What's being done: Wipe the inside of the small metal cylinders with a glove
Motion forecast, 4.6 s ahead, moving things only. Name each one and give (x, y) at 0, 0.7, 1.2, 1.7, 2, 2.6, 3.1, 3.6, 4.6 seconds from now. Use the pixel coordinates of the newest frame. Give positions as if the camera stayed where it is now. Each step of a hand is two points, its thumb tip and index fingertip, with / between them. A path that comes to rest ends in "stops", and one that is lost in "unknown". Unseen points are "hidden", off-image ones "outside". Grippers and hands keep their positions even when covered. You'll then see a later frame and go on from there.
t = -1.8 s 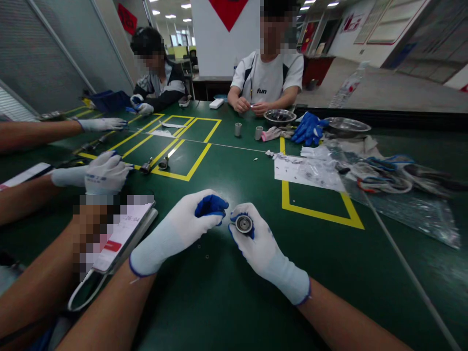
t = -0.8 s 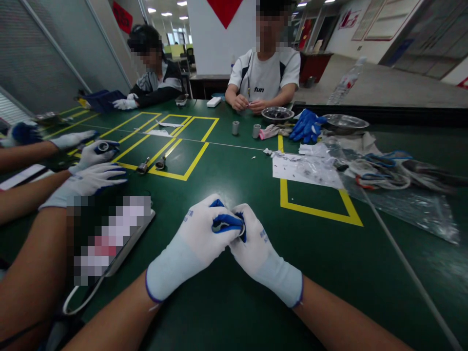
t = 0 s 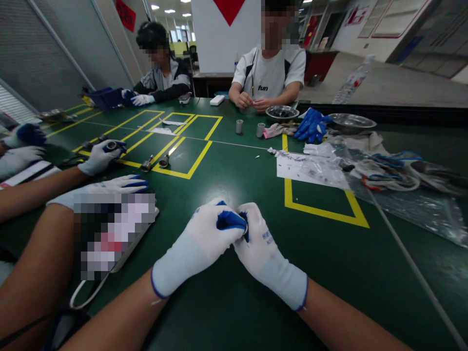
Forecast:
small metal cylinder with stem: (244, 224) (248, 221) (246, 223) (244, 224) (246, 225) (241, 227) (250, 217) (252, 218) (249, 213)
left hand: (243, 230)/(241, 233) (223, 206)/(223, 207) (206, 220)/(205, 217) (234, 223)/(237, 217) (241, 228)/(246, 229) (243, 230)/(241, 239) (257, 252)/(254, 223) (252, 243)/(256, 210) (252, 223)/(248, 211)
right hand: (233, 228)/(233, 221) (236, 220)/(239, 214) (235, 222)/(238, 217) (231, 225)/(232, 225) (230, 227)/(231, 224) (228, 230)/(228, 225) (234, 221)/(236, 215) (236, 219)/(238, 215) (235, 225)/(249, 197)

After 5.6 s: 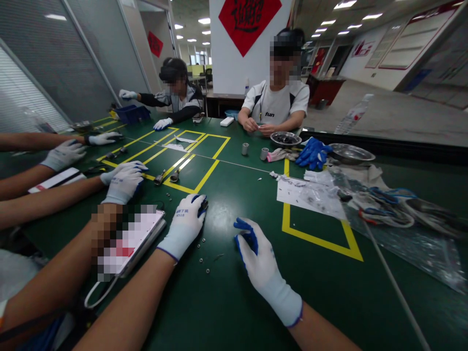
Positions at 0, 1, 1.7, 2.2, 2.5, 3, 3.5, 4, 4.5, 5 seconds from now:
small metal cylinder with stem: hidden (206, 192) (210, 168) (211, 152) (219, 144) (229, 139) hidden hidden hidden hidden
left hand: (203, 211)/(205, 197) (214, 205)/(208, 196) (219, 178)/(211, 174) (215, 160)/(207, 157) (215, 166)/(208, 162) (221, 202)/(209, 190) (198, 190)/(176, 188) (226, 241)/(207, 221) (202, 201)/(196, 193) (182, 180)/(169, 175)
right hand: (239, 233)/(237, 221) (241, 227)/(236, 223) (237, 231)/(231, 229) (233, 246)/(229, 237) (233, 240)/(226, 236) (238, 233)/(231, 238) stops

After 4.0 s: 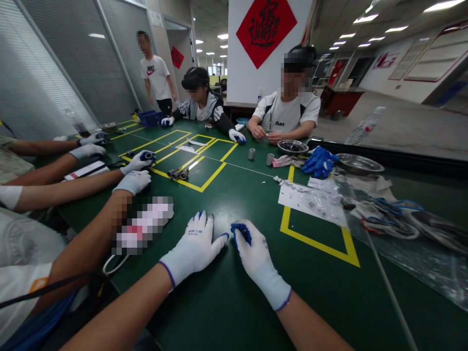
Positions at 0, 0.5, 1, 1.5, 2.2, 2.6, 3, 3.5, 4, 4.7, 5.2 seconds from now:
small metal cylinder with stem: (184, 175) (184, 175) hidden hidden (232, 216) (251, 231) (252, 242) stops
left hand: (226, 235)/(210, 216) (207, 196)/(202, 190) (190, 177)/(179, 172) (197, 169)/(181, 169) (231, 221)/(237, 207) (210, 214)/(213, 206) (209, 236)/(204, 237) (223, 231)/(226, 230) (249, 239)/(250, 238) (247, 242)/(247, 251) (246, 243)/(245, 249)
right hand: (234, 226)/(230, 228) (234, 227)/(229, 228) (235, 227)/(229, 231) (236, 227)/(229, 230) (232, 232)/(244, 212) (240, 229)/(238, 229) (233, 234)/(241, 241) (235, 233)/(241, 245) (233, 236)/(240, 243) stops

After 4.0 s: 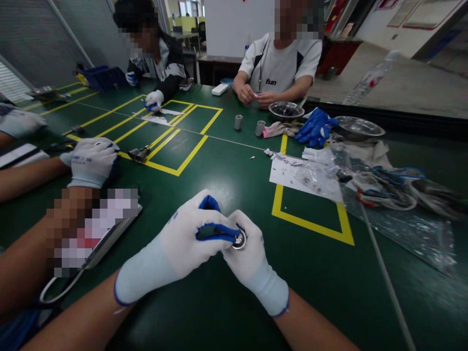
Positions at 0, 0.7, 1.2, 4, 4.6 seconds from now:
small metal cylinder with stem: (238, 238) (238, 240) (236, 237) (227, 243) (238, 231)
left hand: (235, 239)/(237, 237) (234, 239)/(234, 251) (232, 239)/(232, 248) (228, 136)/(221, 126) (215, 179)/(210, 165)
right hand: (216, 232)/(226, 239) (219, 234)/(228, 242) (220, 232)/(226, 240) (209, 233)/(210, 218) (219, 217)/(229, 228)

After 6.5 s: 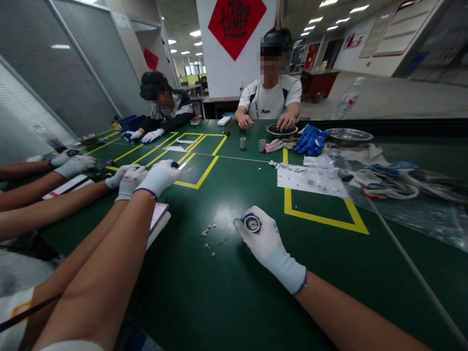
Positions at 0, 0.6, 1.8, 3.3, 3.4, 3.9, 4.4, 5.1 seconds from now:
small metal cylinder with stem: (252, 223) (255, 228) (252, 234) (253, 229) (254, 229) (253, 231) (253, 228) (257, 226)
left hand: (195, 171)/(193, 170) (216, 230)/(217, 228) (247, 233)/(251, 233) (248, 232)/(246, 237) (247, 232)/(246, 235) (246, 231)/(248, 236) (246, 230)/(247, 234) (238, 219)/(248, 217)
right hand: (235, 219)/(244, 227) (236, 222)/(246, 229) (234, 232)/(244, 234) (240, 229)/(244, 232) (241, 228)/(244, 232) (242, 228)/(244, 230) (243, 228)/(245, 230) (240, 223)/(246, 223)

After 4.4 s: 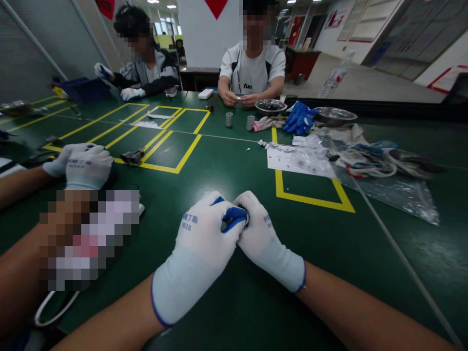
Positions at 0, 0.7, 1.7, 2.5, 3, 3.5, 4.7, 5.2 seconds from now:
small metal cylinder with stem: (244, 216) (249, 214) (253, 212) (246, 216) (240, 219) (244, 219) (246, 210) (245, 216)
left hand: (236, 219)/(237, 224) (229, 209)/(239, 205) (242, 226)/(248, 210) (237, 226)/(240, 225) (233, 221)/(235, 228) (237, 232)/(240, 228) (236, 216)/(236, 211) (232, 215)/(233, 211)
right hand: (232, 216)/(235, 219) (229, 212)/(236, 212) (241, 210)/(245, 208) (228, 216)/(232, 210) (226, 217)/(225, 213) (226, 219)/(230, 216) (232, 212)/(234, 209) (229, 214)/(235, 216)

